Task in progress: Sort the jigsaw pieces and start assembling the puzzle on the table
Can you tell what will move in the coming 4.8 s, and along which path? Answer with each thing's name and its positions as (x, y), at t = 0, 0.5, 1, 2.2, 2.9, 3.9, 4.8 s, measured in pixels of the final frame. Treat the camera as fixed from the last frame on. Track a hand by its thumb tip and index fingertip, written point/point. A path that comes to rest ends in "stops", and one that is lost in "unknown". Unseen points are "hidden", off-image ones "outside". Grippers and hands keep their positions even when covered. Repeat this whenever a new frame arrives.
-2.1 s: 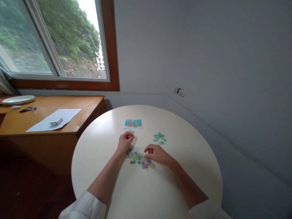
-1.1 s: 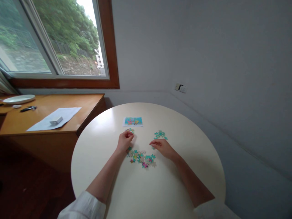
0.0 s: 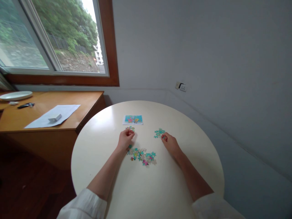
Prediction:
multicolored jigsaw piece: hidden hidden (144, 150) (146, 140) (148, 140) stops
left hand: (136, 133)/(133, 134) (135, 133)/(133, 134) (135, 134)/(134, 135) (144, 141)/(146, 140) (151, 143)/(146, 142) (150, 142)/(146, 142) (153, 142)/(146, 142)
right hand: (163, 139)/(162, 139) (152, 142)/(150, 144) (145, 147)/(144, 150) (148, 142)/(146, 140) (150, 139)/(151, 146) (148, 140)/(149, 144) (149, 139)/(150, 143)

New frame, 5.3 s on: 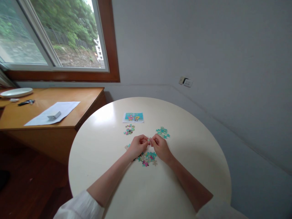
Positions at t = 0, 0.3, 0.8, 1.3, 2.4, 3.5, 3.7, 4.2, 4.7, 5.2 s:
right hand: (150, 139)/(152, 143) (149, 140)/(150, 143) (149, 140)/(150, 140) (152, 138)/(153, 144) (150, 138)/(154, 144) (155, 135)/(154, 144) (151, 138)/(153, 141) (155, 135)/(155, 143) (151, 139)/(152, 143) (150, 139)/(152, 143)

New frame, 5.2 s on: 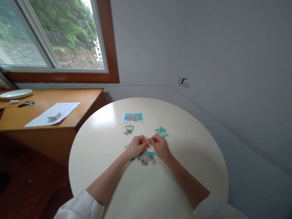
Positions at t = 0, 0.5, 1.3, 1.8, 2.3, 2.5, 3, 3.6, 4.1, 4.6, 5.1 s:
multicolored jigsaw piece: (149, 141) (150, 140) (127, 132) hidden hidden hidden hidden hidden hidden hidden hidden
teal patterned jigsaw piece: hidden hidden hidden (141, 150) (145, 142) (145, 142) (131, 133) (128, 134) hidden hidden hidden
teal jigsaw piece: hidden hidden hidden hidden hidden hidden hidden (136, 150) (151, 138) (154, 137) (157, 137)
left hand: (152, 142)/(146, 145) (152, 143)/(147, 145) (125, 130)/(126, 134) (125, 131)/(125, 136) (145, 137)/(142, 144) (146, 141)/(142, 145) (131, 133)/(130, 137) (127, 133)/(126, 136) (129, 132)/(127, 136) (130, 132)/(128, 136) (133, 139)/(132, 142)
right hand: (149, 138)/(151, 142) (151, 136)/(152, 144) (141, 153)/(136, 150) (143, 148)/(141, 151) (146, 141)/(145, 142) (146, 141)/(145, 141) (141, 151)/(138, 148) (140, 153)/(136, 150) (150, 140)/(149, 141) (149, 142)/(148, 144) (151, 154)/(146, 152)

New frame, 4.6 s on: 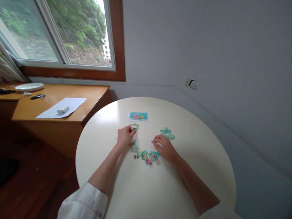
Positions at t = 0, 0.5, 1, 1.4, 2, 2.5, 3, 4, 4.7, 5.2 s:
teal jigsaw piece: hidden hidden (152, 154) (154, 155) (152, 145) (154, 141) (163, 140) (163, 140) hidden hidden
left hand: (134, 130)/(132, 134) (137, 137)/(136, 140) (140, 138)/(138, 141) (148, 145)/(145, 148) (151, 146)/(147, 149) (148, 141)/(146, 145) (147, 137)/(143, 142) (145, 137)/(143, 142) (143, 134)/(141, 139) (143, 134)/(141, 139)
right hand: (154, 142)/(152, 144) (155, 154)/(150, 152) (154, 155)/(152, 155) (155, 156)/(154, 156) (153, 147)/(151, 146) (156, 140)/(156, 145) (164, 140)/(166, 144) (163, 139)/(167, 145) (157, 153)/(155, 150) (158, 152)/(157, 150)

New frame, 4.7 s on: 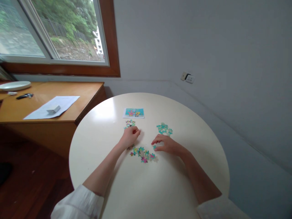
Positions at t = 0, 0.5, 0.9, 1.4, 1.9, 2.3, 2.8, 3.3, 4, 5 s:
teal green jigsaw piece: (155, 147) (155, 146) (148, 141) (145, 135) (138, 129) (129, 129) (127, 131) (126, 131) hidden hidden
pale green jigsaw piece: hidden hidden hidden hidden hidden hidden hidden (143, 150) (146, 142) (136, 133)
left hand: (139, 131)/(138, 136) (139, 131)/(137, 135) (147, 136)/(146, 141) (143, 133)/(142, 138) (137, 128)/(135, 133) (129, 129)/(126, 132) (125, 129)/(123, 133) (124, 129)/(123, 133) (141, 129)/(140, 136) (135, 132)/(135, 135)
right hand: (154, 149)/(152, 146) (155, 147)/(154, 146) (148, 140)/(148, 140) (150, 137)/(149, 136) (150, 138)/(148, 137) (151, 139)/(147, 139) (150, 140)/(147, 141) (143, 151)/(140, 148) (147, 142)/(147, 142) (148, 141)/(147, 142)

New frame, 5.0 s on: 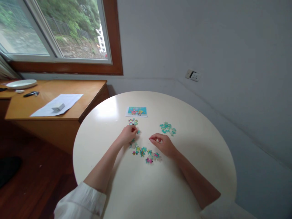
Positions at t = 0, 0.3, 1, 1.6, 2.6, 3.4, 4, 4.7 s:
pale green jigsaw piece: (138, 132) (135, 131) hidden hidden (132, 130) stops
green patterned jigsaw piece: (144, 150) (144, 150) (144, 150) (145, 140) (127, 127) (127, 128) (128, 127) hidden
teal jigsaw piece: hidden hidden hidden (146, 149) (146, 149) (147, 147) (147, 144) (162, 130)
left hand: (137, 131)/(137, 134) (134, 130)/(134, 133) (129, 129)/(130, 131) (148, 133)/(143, 140) (127, 128)/(126, 131) (126, 129)/(126, 130) (127, 127)/(127, 128) (128, 128)/(128, 129)
right hand: (151, 140)/(149, 141) (147, 146)/(145, 147) (145, 152)/(144, 150) (148, 142)/(148, 144) (147, 151)/(145, 148) (148, 149)/(147, 147) (148, 143)/(148, 144) (162, 134)/(161, 134)

